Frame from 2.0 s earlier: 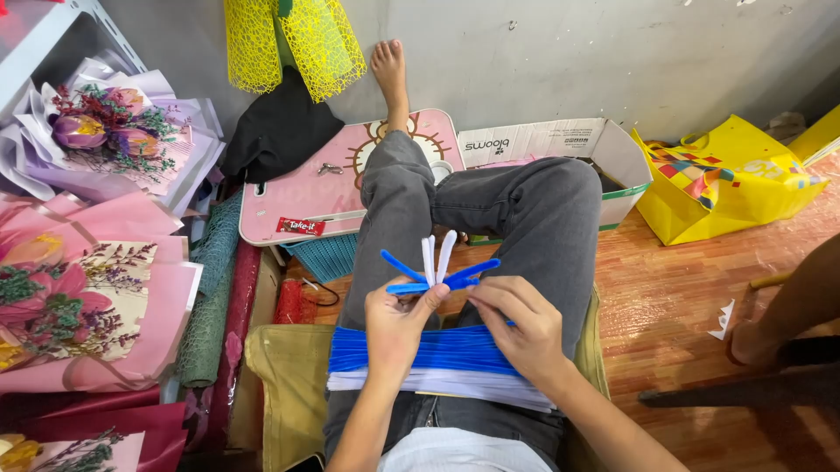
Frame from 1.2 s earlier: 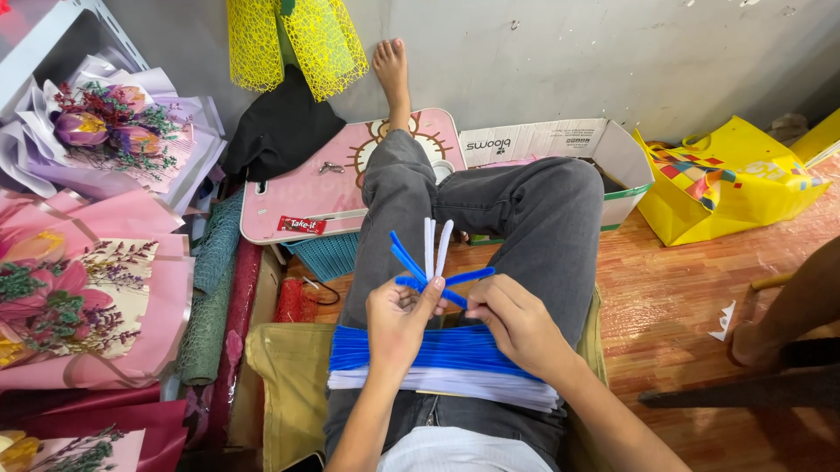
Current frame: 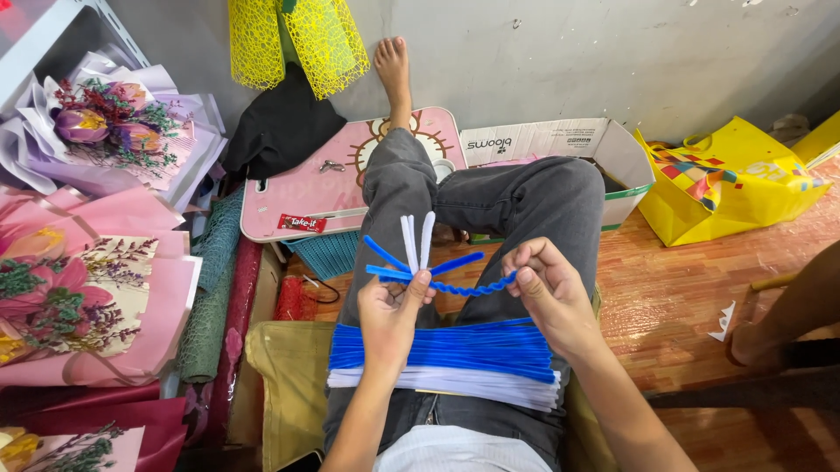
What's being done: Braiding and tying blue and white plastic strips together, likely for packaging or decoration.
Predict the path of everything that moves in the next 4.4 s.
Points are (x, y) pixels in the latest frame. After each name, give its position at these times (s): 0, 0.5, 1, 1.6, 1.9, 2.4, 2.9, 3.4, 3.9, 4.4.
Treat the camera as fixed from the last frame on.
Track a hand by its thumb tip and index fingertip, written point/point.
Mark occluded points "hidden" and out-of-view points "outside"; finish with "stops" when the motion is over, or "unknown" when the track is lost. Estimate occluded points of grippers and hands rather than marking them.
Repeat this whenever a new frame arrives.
small twisted bunch of blue and white pipe cleaners: (420, 270) (443, 275) (427, 272) (419, 270) (441, 284) (474, 299) (474, 307) (467, 318) (467, 312) (503, 335)
left hand: (425, 270)/(428, 279) (451, 276)/(450, 297) (431, 272)/(429, 289) (428, 271)/(421, 286) (451, 293)/(443, 292) (477, 310)/(469, 308) (471, 307)/(465, 306) (449, 302)/(460, 315) (464, 302)/(460, 311) (504, 331)/(503, 340)
right hand: (523, 267)/(520, 263) (583, 246)/(575, 253) (562, 246)/(557, 255) (541, 259)/(538, 256) (519, 303)/(503, 292) (488, 293)/(486, 283) (503, 293)/(500, 303) (500, 316)/(507, 321) (569, 245)/(573, 254) (594, 225)/(598, 231)

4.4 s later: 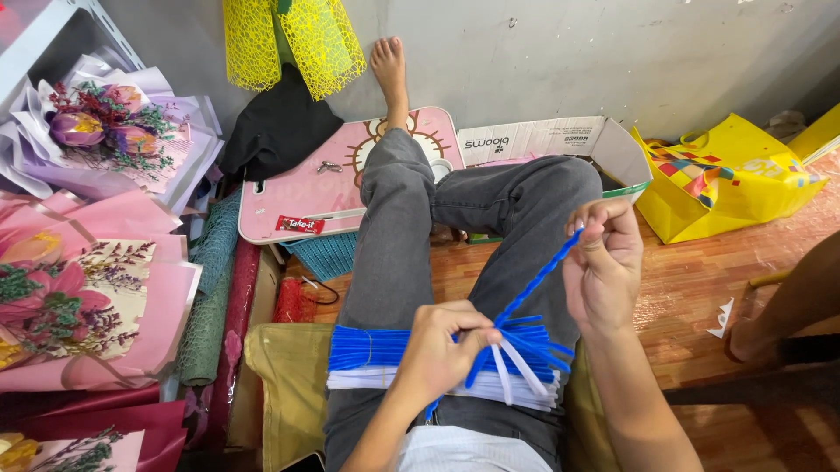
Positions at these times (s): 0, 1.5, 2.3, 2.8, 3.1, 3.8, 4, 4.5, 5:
small twisted bunch of blue and white pipe cleaners: (503, 336) (490, 309) (491, 325) (491, 305) (488, 303) (491, 319) (504, 304) (496, 313) (508, 308)
left hand: (503, 331)/(502, 340) (489, 320)/(489, 337) (496, 349)/(481, 370) (495, 322)/(492, 327) (490, 312)/(479, 340) (491, 337)/(478, 361) (488, 325)/(488, 317) (478, 326)/(472, 355) (491, 326)/(495, 314)
right hand: (592, 224)/(596, 231) (495, 313)/(444, 278) (489, 342)/(438, 307) (492, 312)/(443, 284) (501, 303)/(445, 271) (466, 321)/(426, 291) (489, 300)/(442, 278) (471, 318)/(430, 288) (481, 305)/(436, 285)

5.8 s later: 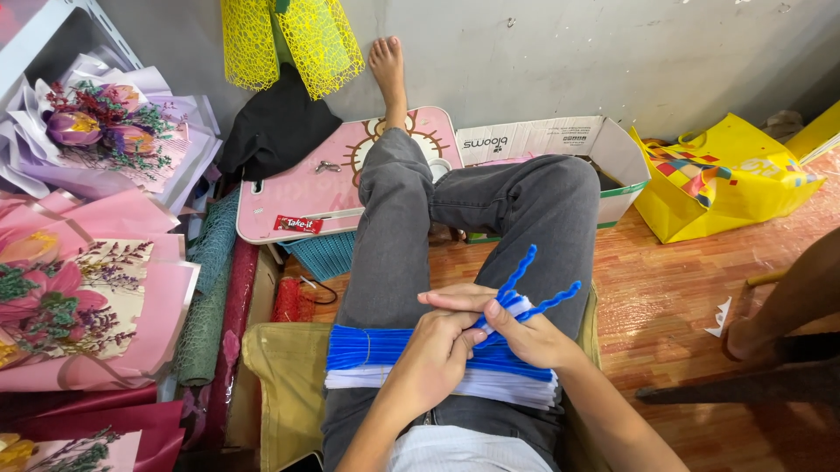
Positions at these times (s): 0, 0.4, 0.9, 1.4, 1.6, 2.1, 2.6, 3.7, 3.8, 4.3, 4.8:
small twisted bunch of blue and white pipe cleaners: (508, 305) (510, 304) (500, 299) (493, 294) (495, 299) (502, 310) (497, 295) (482, 292) (479, 292) (489, 320) (494, 317)
left hand: (483, 328)/(486, 347) (494, 322)/(499, 350) (498, 320)/(512, 338) (491, 309)/(506, 308) (500, 322)/(510, 334) (513, 337)/(521, 357) (493, 308)/(508, 321) (486, 302)/(500, 308) (483, 302)/(499, 291) (505, 351)/(517, 361) (514, 350)/(522, 366)
right hand: (491, 311)/(434, 288) (491, 303)/(433, 302) (496, 290)/(435, 281) (512, 286)/(454, 251) (515, 278)/(447, 252) (483, 333)/(439, 305) (487, 300)/(436, 271) (488, 282)/(436, 274) (489, 279)/(486, 314) (487, 323)/(428, 315) (474, 330)/(427, 332)

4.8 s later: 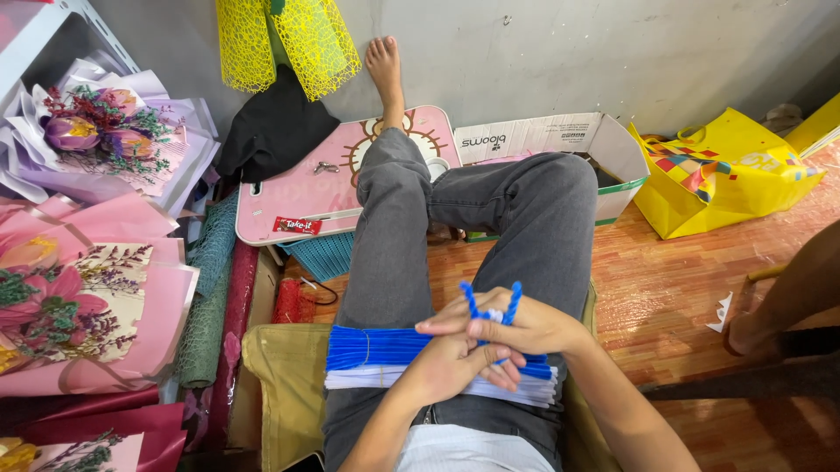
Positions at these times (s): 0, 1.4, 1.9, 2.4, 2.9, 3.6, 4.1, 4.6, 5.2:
small twisted bunch of blue and white pipe cleaners: (491, 316) (503, 294) (502, 293) (494, 284) (498, 293) (508, 289) (508, 289) (492, 285) (507, 290)
left hand: (512, 348)/(520, 364) (468, 319)/(480, 296) (466, 316)/(488, 320) (476, 300)/(481, 302) (498, 321)/(500, 328) (486, 319)/(493, 317) (486, 312)/(484, 336) (467, 294)/(472, 302) (488, 313)/(484, 325)
right hand: (470, 329)/(424, 331) (502, 261)/(446, 262) (495, 266)/(442, 264) (502, 281)/(450, 248) (508, 291)/(442, 269) (483, 281)/(435, 293) (492, 270)/(441, 282) (502, 276)/(444, 249) (503, 295)/(451, 261)

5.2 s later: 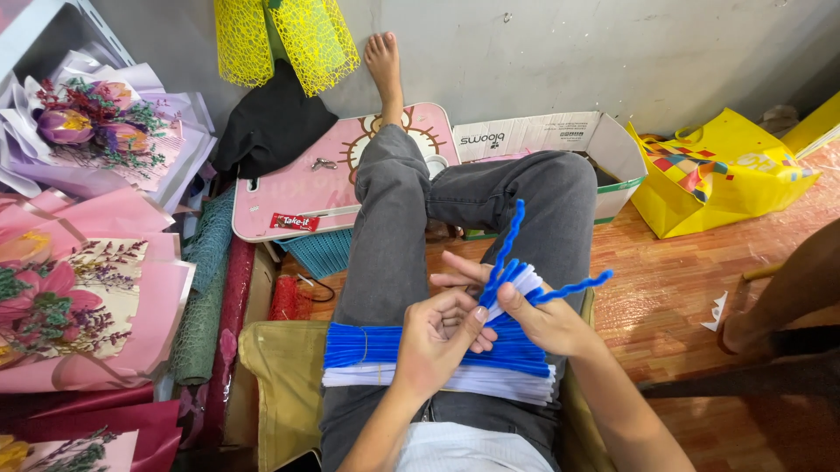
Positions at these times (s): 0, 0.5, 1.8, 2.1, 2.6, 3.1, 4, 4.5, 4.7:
small twisted bunch of blue and white pipe cleaners: (508, 287) (508, 293) (518, 291) (519, 292) (520, 289) (506, 292) (501, 299) (472, 319) (461, 312)
left hand: (488, 310)/(484, 323) (491, 311)/(487, 330) (504, 331)/(482, 316) (500, 325)/(473, 328) (485, 307)/(483, 306) (478, 303)/(478, 307) (471, 294)/(476, 315) (457, 304)/(478, 332) (449, 300)/(458, 334)
right hand: (504, 292)/(451, 258) (487, 292)/(440, 267) (513, 269)/(459, 255) (515, 273)/(457, 259) (519, 268)/(461, 248) (510, 273)/(450, 246) (481, 289)/(433, 280) (477, 293)/(429, 303) (471, 315)/(435, 280)

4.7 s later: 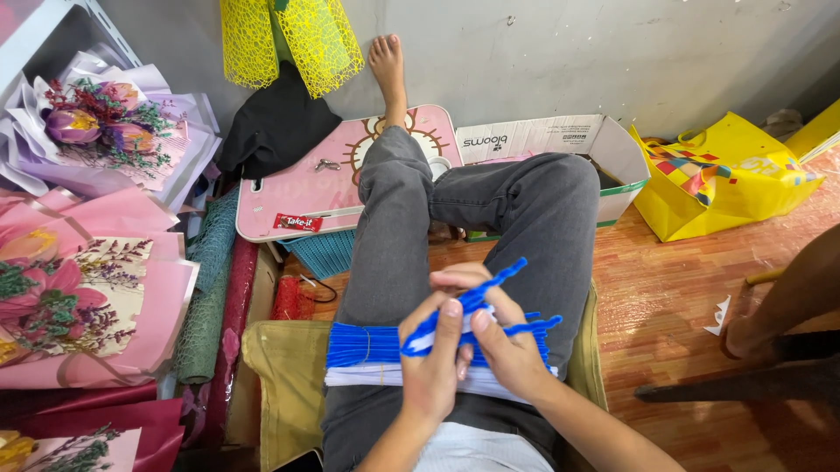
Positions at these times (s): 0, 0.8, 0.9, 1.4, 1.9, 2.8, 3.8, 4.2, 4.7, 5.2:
small twisted bunch of blue and white pipe cleaners: (463, 312) (460, 322) (460, 319) (454, 314) (461, 313) (463, 310) (452, 308) (455, 310) (442, 309) (448, 306)
left hand: (452, 300)/(461, 334) (471, 308)/(468, 304) (463, 303)/(469, 311) (462, 302)/(464, 306) (472, 304)/(465, 320) (471, 302)/(461, 317) (459, 298)/(448, 306) (467, 296)/(470, 296) (440, 298)/(448, 312) (451, 295)/(452, 315)
right hand: (473, 315)/(438, 281) (472, 322)/(477, 315) (472, 320)/(477, 316) (488, 301)/(488, 297) (486, 305)/(485, 299) (487, 306)/(491, 305) (469, 327)/(471, 308) (476, 314)/(479, 304) (468, 328)/(477, 278) (473, 317)/(487, 264)

